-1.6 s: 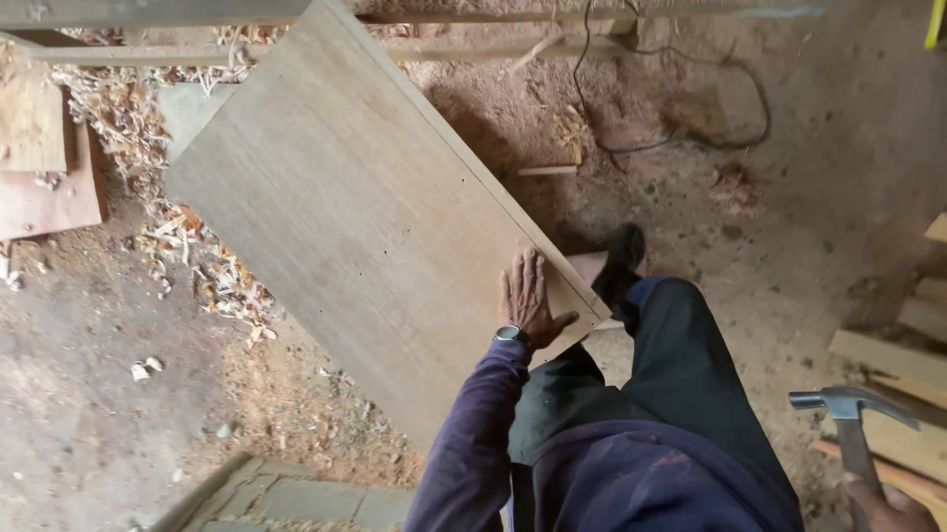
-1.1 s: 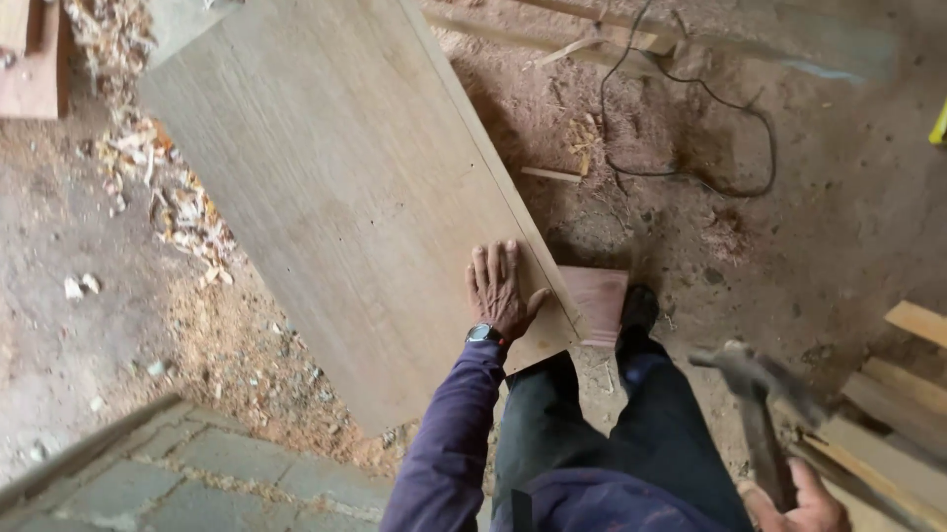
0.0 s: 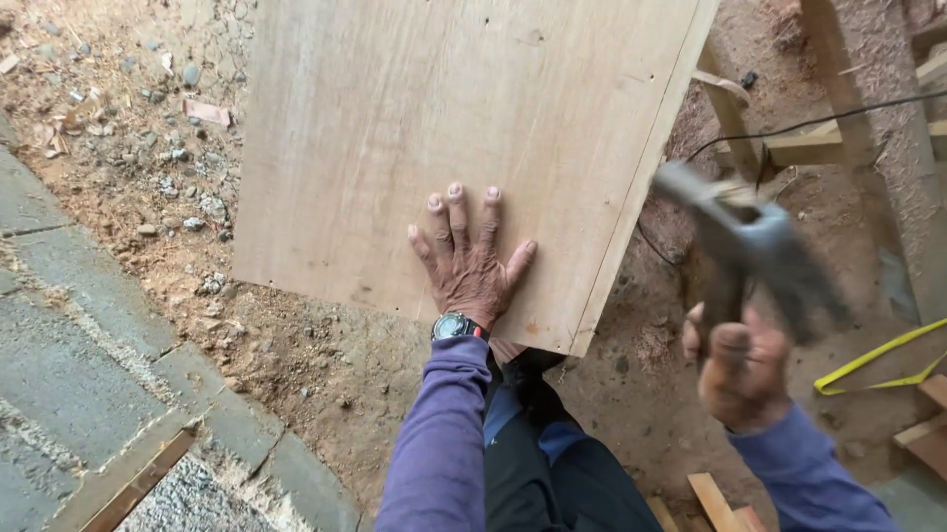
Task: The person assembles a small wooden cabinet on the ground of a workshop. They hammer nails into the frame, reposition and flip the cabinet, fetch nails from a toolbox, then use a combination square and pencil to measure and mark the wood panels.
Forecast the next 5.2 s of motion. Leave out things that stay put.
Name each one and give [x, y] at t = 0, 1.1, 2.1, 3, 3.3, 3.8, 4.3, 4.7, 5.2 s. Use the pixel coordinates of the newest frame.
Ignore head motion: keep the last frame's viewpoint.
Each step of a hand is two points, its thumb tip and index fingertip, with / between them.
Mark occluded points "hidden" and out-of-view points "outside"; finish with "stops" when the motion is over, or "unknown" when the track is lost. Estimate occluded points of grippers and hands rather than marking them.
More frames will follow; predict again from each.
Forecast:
claw hammer: [728, 273] [716, 254] [703, 372] [737, 278] [781, 308] [739, 377] outside [573, 528] [600, 524]
left hand: [531, 251]/[490, 196] [539, 258]/[499, 202] [612, 357]/[585, 288] [609, 349]/[579, 284] [601, 333]/[560, 274] [609, 315]/[581, 254] [628, 269]/[628, 202] [640, 272]/[647, 223] [652, 301]/[632, 274]
right hand: [734, 332]/[695, 315] [714, 320]/[693, 341] [693, 414]/[679, 402] [734, 314]/[703, 309] [757, 313]/[726, 320] [725, 393]/[717, 398] outside [571, 531]/outside [594, 531]/outside

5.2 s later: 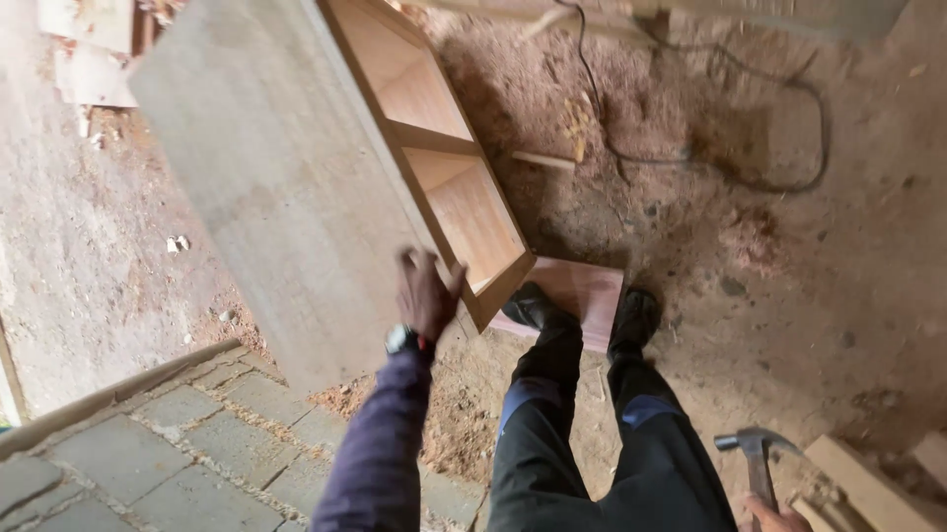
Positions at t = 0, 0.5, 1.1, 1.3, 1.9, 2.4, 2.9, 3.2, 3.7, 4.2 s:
claw hammer: [759, 476] [831, 468] [675, 362] [608, 311] [437, 200] [386, 193] [430, 205] [426, 164] [537, 176] [736, 164]
left hand: [465, 273]/[436, 267] [503, 519]/[508, 519] [477, 434]/[435, 404] [459, 323]/[396, 293] [452, 264]/[399, 248] [455, 284]/[406, 270] [453, 284]/[408, 271] [423, 243]/[392, 262] [397, 240]/[394, 254] [404, 248]/[400, 252]
right hand: [749, 486]/[747, 495] [793, 474]/[804, 482] [687, 411]/[697, 386] [610, 352]/[625, 347] [434, 201]/[473, 214] [385, 204]/[411, 216] [429, 203]/[456, 200] [425, 174]/[470, 184] [541, 182]/[584, 203] [754, 176]/[779, 200]

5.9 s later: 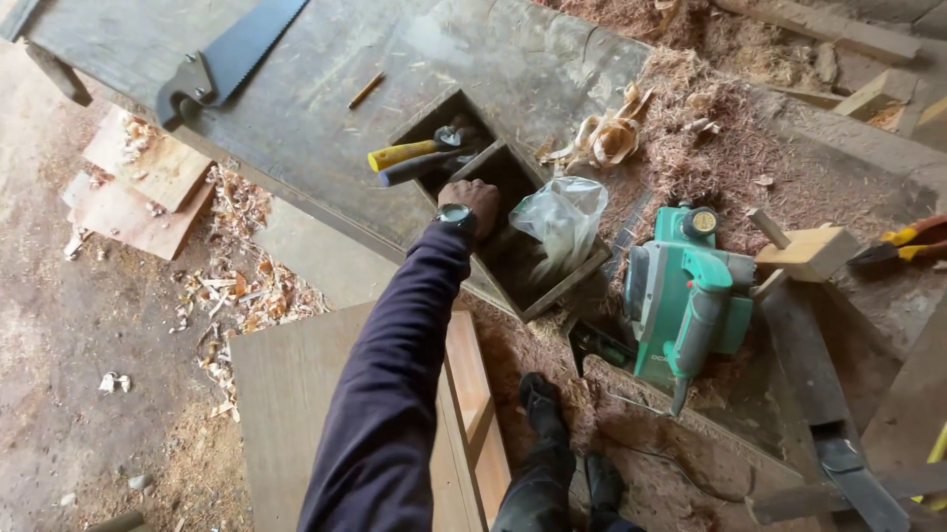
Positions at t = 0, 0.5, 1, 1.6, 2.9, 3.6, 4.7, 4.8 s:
left hand: [491, 206]/[490, 206] [488, 188]/[479, 191] outside outside outside outside stops

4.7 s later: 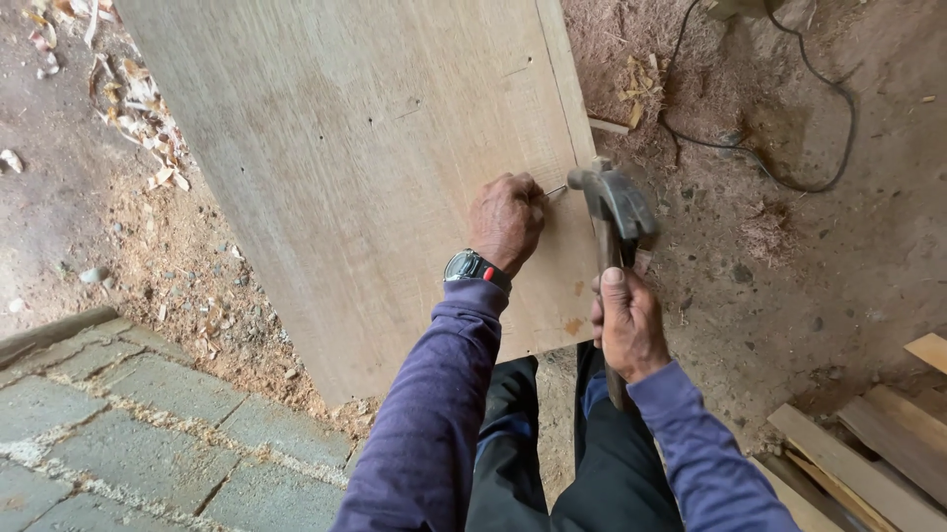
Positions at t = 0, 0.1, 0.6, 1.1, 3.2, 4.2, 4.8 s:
claw hammer: [611, 244] [645, 228] [676, 232] [724, 358] [533, 274] [391, 335] [398, 322]
steel nail: [555, 191] [555, 187] [557, 181] hidden hidden outside [98, 473]
left hand: [534, 205]/[541, 199] [534, 203]/[540, 199] [531, 204]/[533, 203] [544, 246]/[544, 240] unknown
right hand: [616, 273]/[596, 298] [647, 281]/[614, 296] [677, 298]/[634, 306] [717, 396]/[665, 394] [574, 338]/[595, 293] [369, 360]/[387, 370] [364, 334]/[396, 344]

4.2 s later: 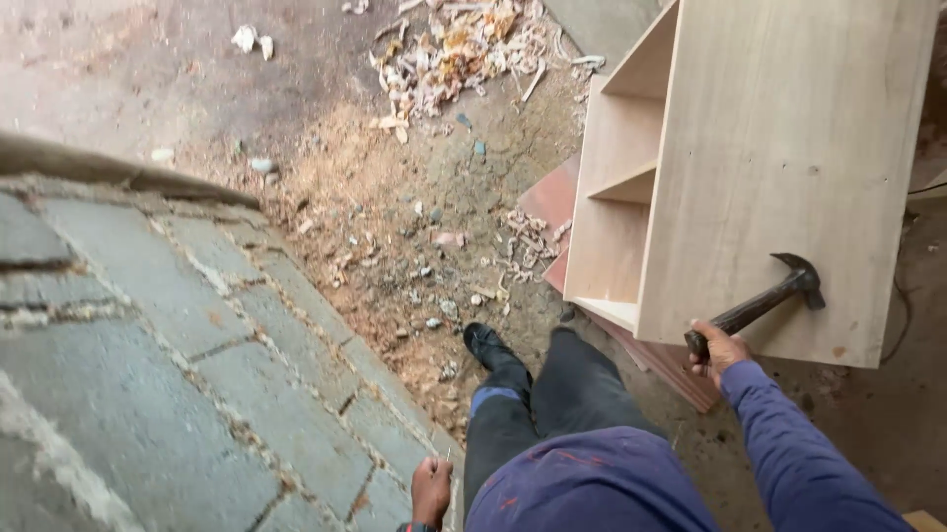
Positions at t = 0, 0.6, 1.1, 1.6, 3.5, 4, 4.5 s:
claw hammer: [761, 304] [727, 304] [743, 275] stops
steel nail: [447, 457] [351, 330] hidden hidden hidden hidden hidden
left hand: [450, 458]/[448, 470] [356, 322]/[349, 334] [341, 164]/[338, 174] [377, 27]/[369, 33] unknown
right hand: [695, 322]/[696, 336] [653, 308]/[660, 327] [643, 315]/[660, 341] [373, 284]/[374, 303] outside [762, 91]/[744, 39] [629, 182]/[629, 200]

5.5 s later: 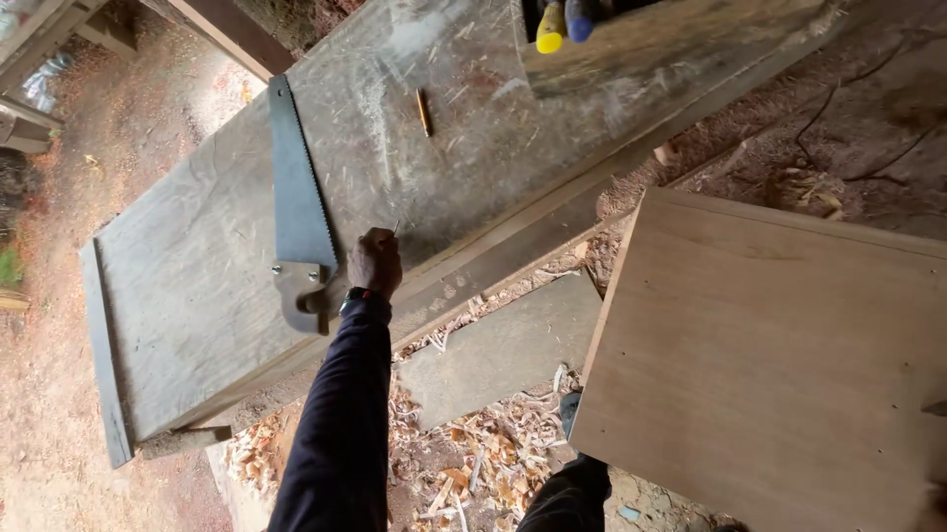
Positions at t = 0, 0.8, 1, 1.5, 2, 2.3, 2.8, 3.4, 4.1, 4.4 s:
claw hammer: hidden [746, 408] [623, 306] [509, 155] [527, 182] stops
left hand: [393, 238]/[393, 236] [400, 238]/[399, 237] [399, 240]/[391, 235] [404, 242]/[393, 235] [408, 225]/[378, 229] [408, 230]/[376, 227] [408, 233]/[373, 225] [410, 224]/[375, 214] [577, 383]/[563, 370] outside
right hand: [866, 388]/[907, 369] [723, 434]/[741, 431] [609, 341]/[629, 330] [515, 185]/[526, 158] [738, 191]/[748, 176] [878, 51]/outside [893, 12]/outside outside outside outside

